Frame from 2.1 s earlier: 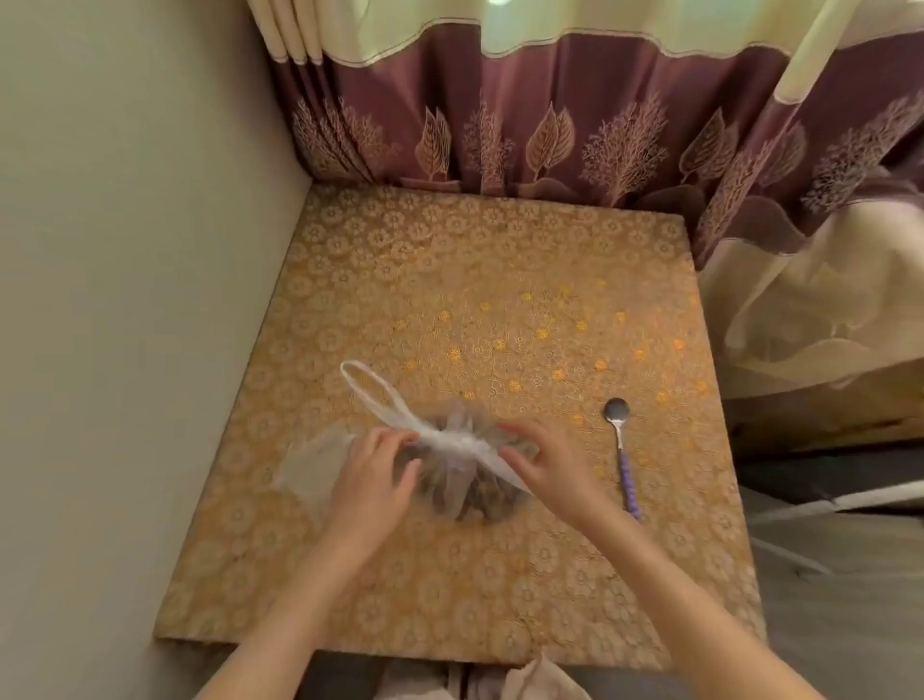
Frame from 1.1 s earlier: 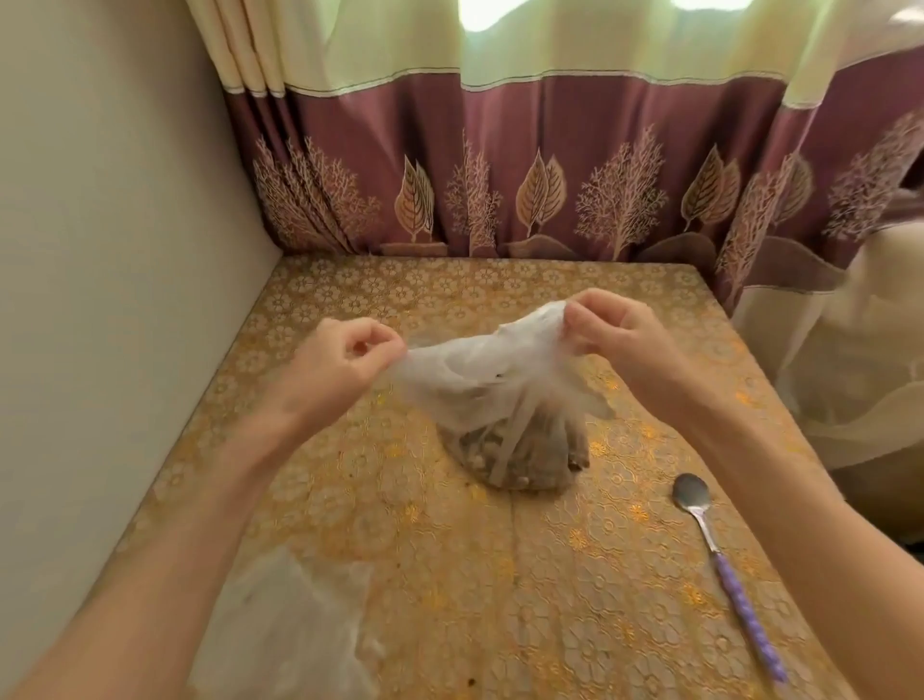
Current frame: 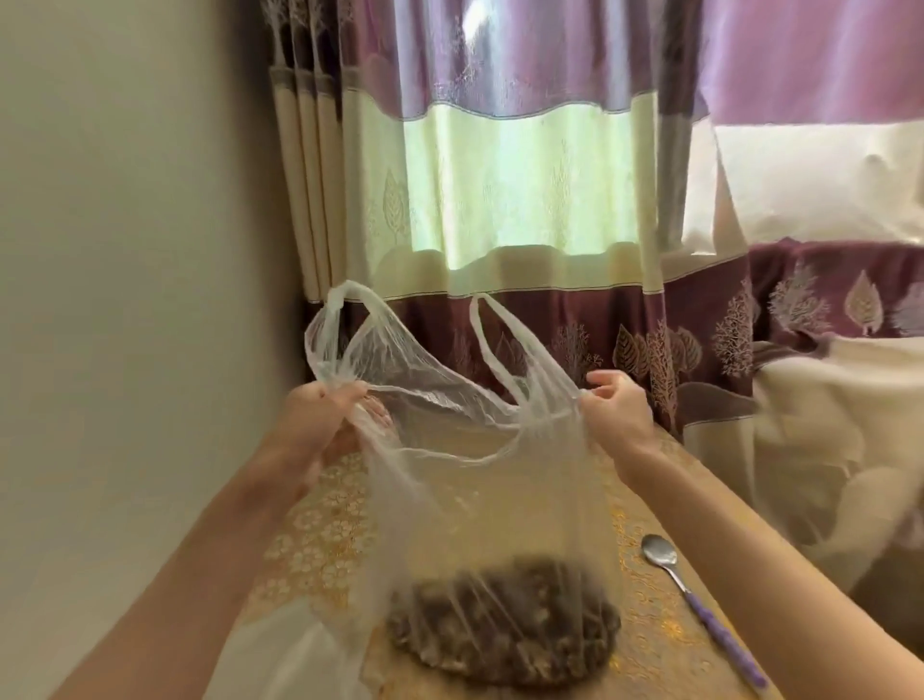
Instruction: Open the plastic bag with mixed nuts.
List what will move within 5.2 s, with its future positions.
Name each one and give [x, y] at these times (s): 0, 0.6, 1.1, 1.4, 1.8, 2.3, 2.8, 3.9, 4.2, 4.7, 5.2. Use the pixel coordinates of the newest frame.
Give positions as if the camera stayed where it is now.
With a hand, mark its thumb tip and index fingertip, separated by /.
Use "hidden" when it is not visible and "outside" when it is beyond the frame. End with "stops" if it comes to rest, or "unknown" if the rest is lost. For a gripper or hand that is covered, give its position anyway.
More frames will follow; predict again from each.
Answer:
plastic carrier bag of mixed nuts: [491, 534] [487, 585] [491, 639] [483, 655] [473, 649] [486, 621] [514, 625] [483, 630] [486, 621] [503, 631] [510, 635]
left hand: [364, 384]/[372, 394] [375, 492]/[386, 501] [407, 596]/[405, 547] [370, 593]/[397, 594] [359, 588]/[393, 588] [330, 552]/[332, 548] [460, 571]/[458, 568] [401, 545]/[356, 520] [358, 562]/[371, 547] [369, 563]/[374, 550] [382, 575]/[382, 592]
right hand: [584, 390]/[579, 380] [542, 505]/[548, 518] [568, 583]/[595, 540] [575, 642]/[606, 615] [551, 597]/[572, 614] [612, 592]/[601, 591] [597, 583]/[600, 583] [530, 549]/[527, 533] [571, 512]/[565, 516] [596, 545]/[581, 537] [588, 538]/[591, 557]

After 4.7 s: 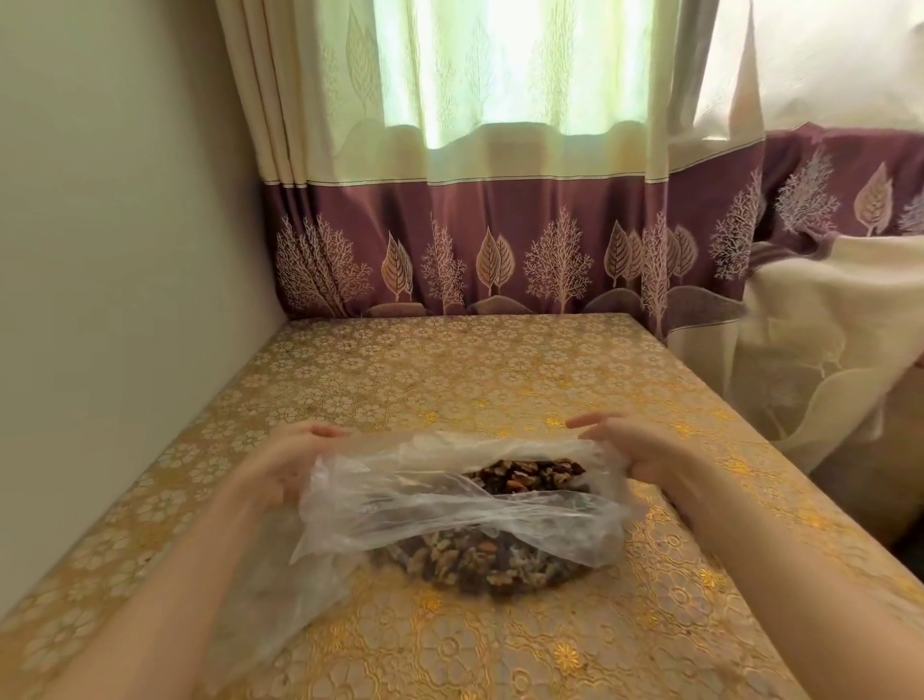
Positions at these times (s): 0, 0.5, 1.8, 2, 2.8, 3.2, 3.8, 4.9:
plastic carrier bag of mixed nuts: [479, 512] [486, 515] [502, 504] [493, 489] [488, 493] [464, 473] [458, 467] [483, 503]
left hand: [344, 453]/[349, 441] [357, 463]/[357, 479] [418, 464]/[386, 437] [353, 454]/[368, 438] [405, 432]/[379, 407] [351, 409]/[369, 387] [373, 483]/[356, 421] [450, 585]/[455, 517]
right hand: [574, 435]/[560, 429] [568, 428]/[570, 445] [451, 378]/[449, 396] [472, 383]/[468, 394] [443, 411]/[441, 381] [485, 365]/[474, 361] [514, 436]/[545, 411] [524, 416]/[555, 375]

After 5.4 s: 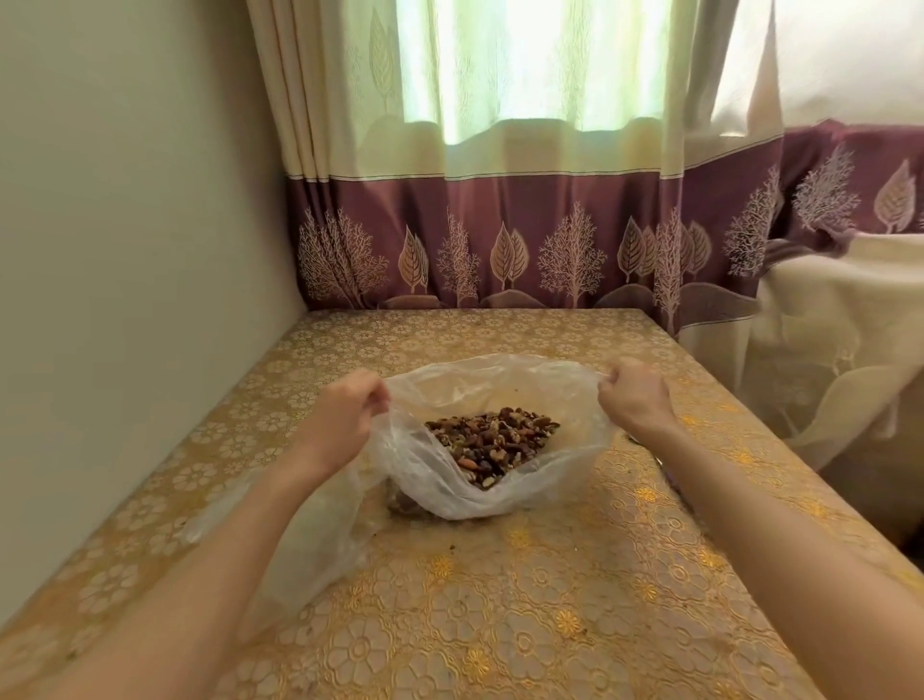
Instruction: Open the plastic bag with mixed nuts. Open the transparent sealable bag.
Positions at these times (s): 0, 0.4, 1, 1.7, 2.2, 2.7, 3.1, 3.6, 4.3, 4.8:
small transparent sealable bag: [296, 537] [296, 537] [255, 523] [208, 420] [376, 463] [446, 431] [437, 414] [430, 435] [457, 378] [467, 404]
left hand: [380, 402]/[387, 407] [337, 446]/[340, 410] [254, 513]/[212, 477] [209, 387]/[210, 388] [392, 448]/[397, 447] [449, 467]/[451, 422] [483, 420]/[460, 400] [448, 396]/[452, 394] [436, 393]/[426, 406] [393, 397]/[395, 399]
right hand: [614, 384]/[607, 392] [571, 412]/[588, 390] [316, 572]/[311, 521] [304, 526]/[306, 479] [441, 410]/[430, 460] [464, 415]/[463, 427] [445, 398]/[446, 407] [444, 398]/[451, 420] [510, 399]/[508, 408] [530, 399]/[520, 399]

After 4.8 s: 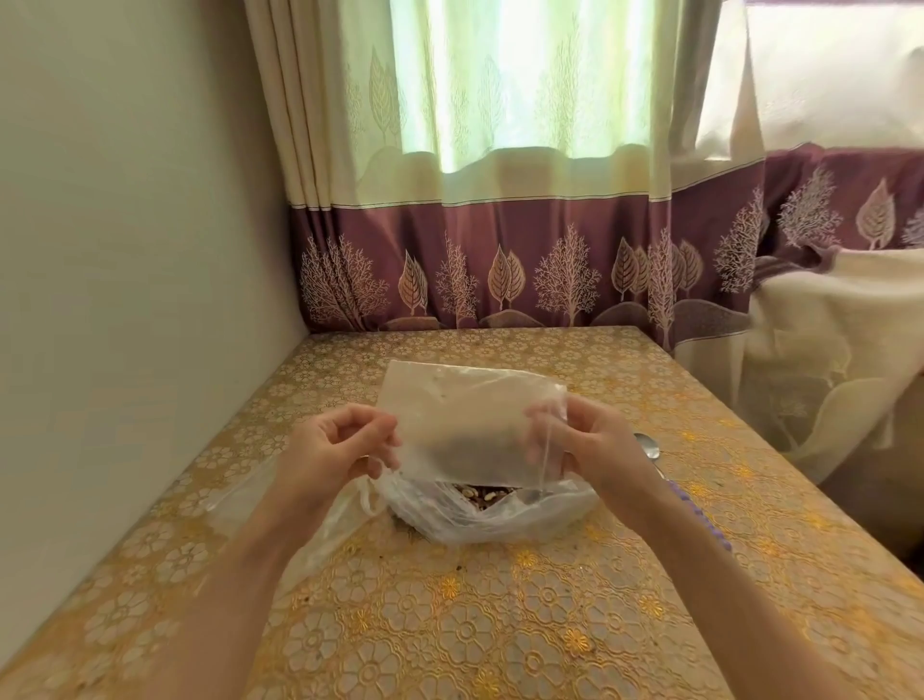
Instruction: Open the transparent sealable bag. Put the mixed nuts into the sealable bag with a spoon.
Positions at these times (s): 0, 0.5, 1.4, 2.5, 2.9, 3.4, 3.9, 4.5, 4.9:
small transparent sealable bag: [471, 424] [450, 428] [491, 472] [398, 472] [408, 479] [419, 483] [430, 489] [429, 495] [423, 495]
metal spoon with purple handle: [676, 489] [676, 489] [676, 489] [616, 409] [594, 429] [572, 454] [586, 445] [511, 453] [576, 422]
left hand: [399, 420]/[400, 421] [377, 419]/[381, 433] [526, 505]/[512, 442] [421, 464]/[380, 421] [439, 473]/[399, 428] [457, 482]/[417, 434] [465, 494]/[428, 442] [462, 482]/[424, 436] [454, 472]/[414, 433]
right hand: [532, 418]/[522, 418] [505, 442]/[500, 400] [508, 491]/[503, 460] [627, 429]/[629, 426] [627, 401]/[610, 421] [589, 424]/[569, 453] [626, 417]/[591, 451] [542, 426]/[519, 447] [616, 404]/[590, 423]

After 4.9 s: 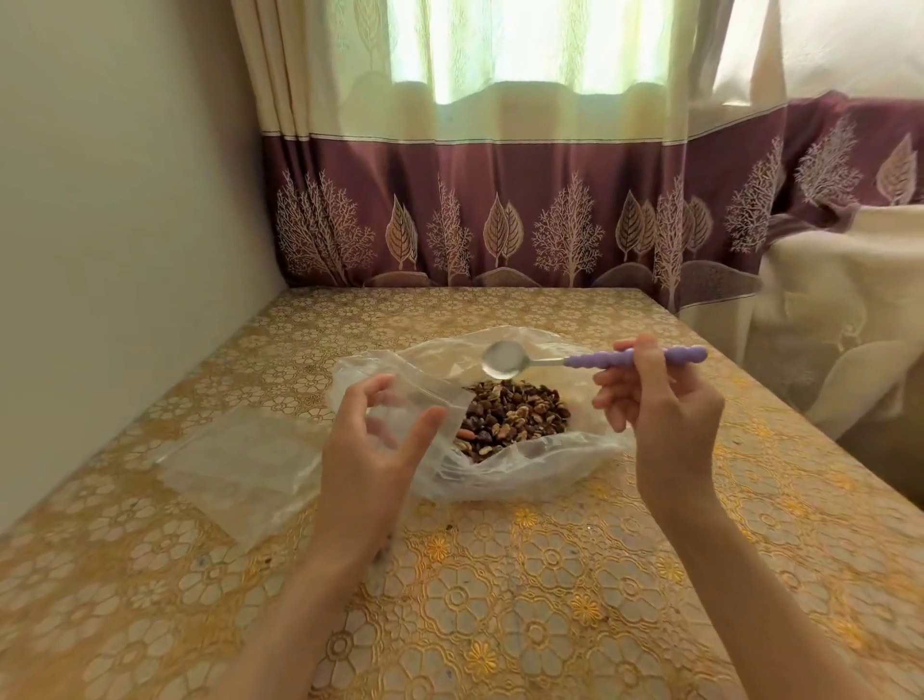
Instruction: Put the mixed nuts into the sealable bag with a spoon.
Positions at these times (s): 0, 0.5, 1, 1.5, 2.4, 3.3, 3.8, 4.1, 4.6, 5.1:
small transparent sealable bag: [409, 440] [409, 440] [418, 441] [426, 451] [425, 451] [423, 452] [431, 456] [425, 455] stops
metal spoon with purple handle: [592, 359] [619, 401] [604, 410] [592, 380] [596, 359] [590, 407] [584, 383] [539, 390] [547, 383] [623, 397]
left hand: [447, 411]/[399, 370] [442, 414]/[397, 371] [448, 422]/[406, 377] [463, 425]/[424, 383] [447, 411]/[405, 380] [444, 413]/[408, 384] [460, 424]/[422, 389] [453, 417]/[412, 385] [449, 405]/[411, 382] [437, 409]/[401, 377]
right hand: [640, 337]/[608, 359] [640, 359]/[627, 394] [647, 380]/[614, 412] [640, 345]/[600, 384] [652, 339]/[604, 369] [618, 382]/[595, 405] [642, 362]/[611, 388] [599, 353]/[565, 395] [608, 360]/[576, 375] [669, 358]/[635, 401]

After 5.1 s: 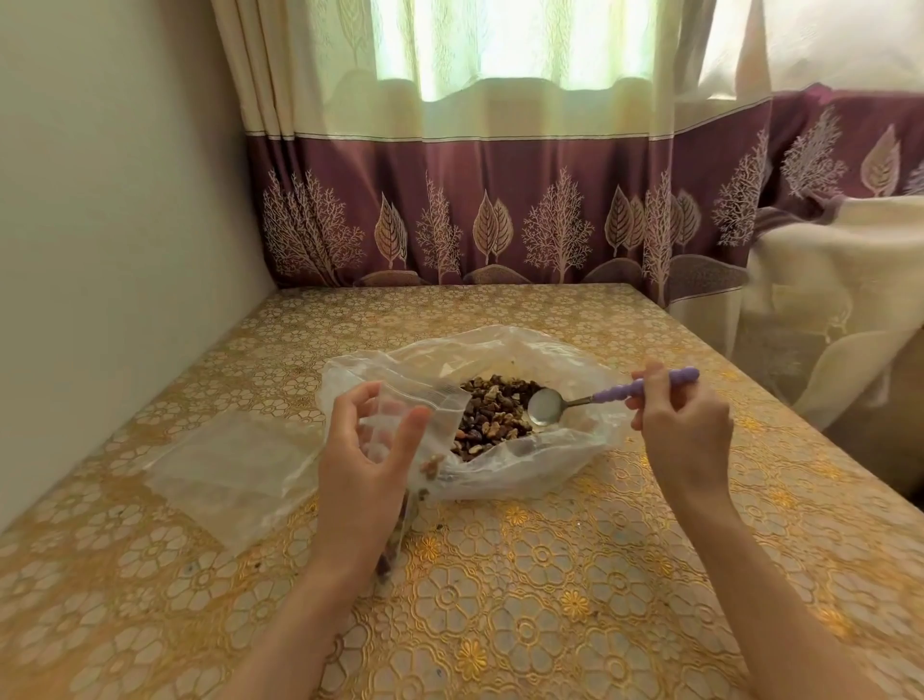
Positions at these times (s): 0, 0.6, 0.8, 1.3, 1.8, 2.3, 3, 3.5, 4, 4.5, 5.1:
metal spoon with purple handle: [609, 394] [578, 418] [574, 420] [585, 391] [513, 385] [548, 358] [609, 400] [608, 400] [593, 409] [576, 406] [569, 398]
left hand: [424, 410]/[388, 379] [427, 403]/[394, 381] [430, 412]/[390, 376] [438, 421]/[405, 387] [439, 415]/[408, 391] [422, 399]/[387, 374] [412, 407]/[377, 367] [417, 405]/[380, 371] stops
right hand: [655, 353]/[622, 397] [619, 380]/[590, 425] [621, 382]/[596, 414] [642, 358]/[611, 388] [577, 336]/[541, 373] [615, 336]/[582, 351] [647, 357]/[616, 391] [643, 357]/[618, 393] [632, 362]/[606, 406] [602, 370]/[576, 398] [608, 380]/[578, 401]

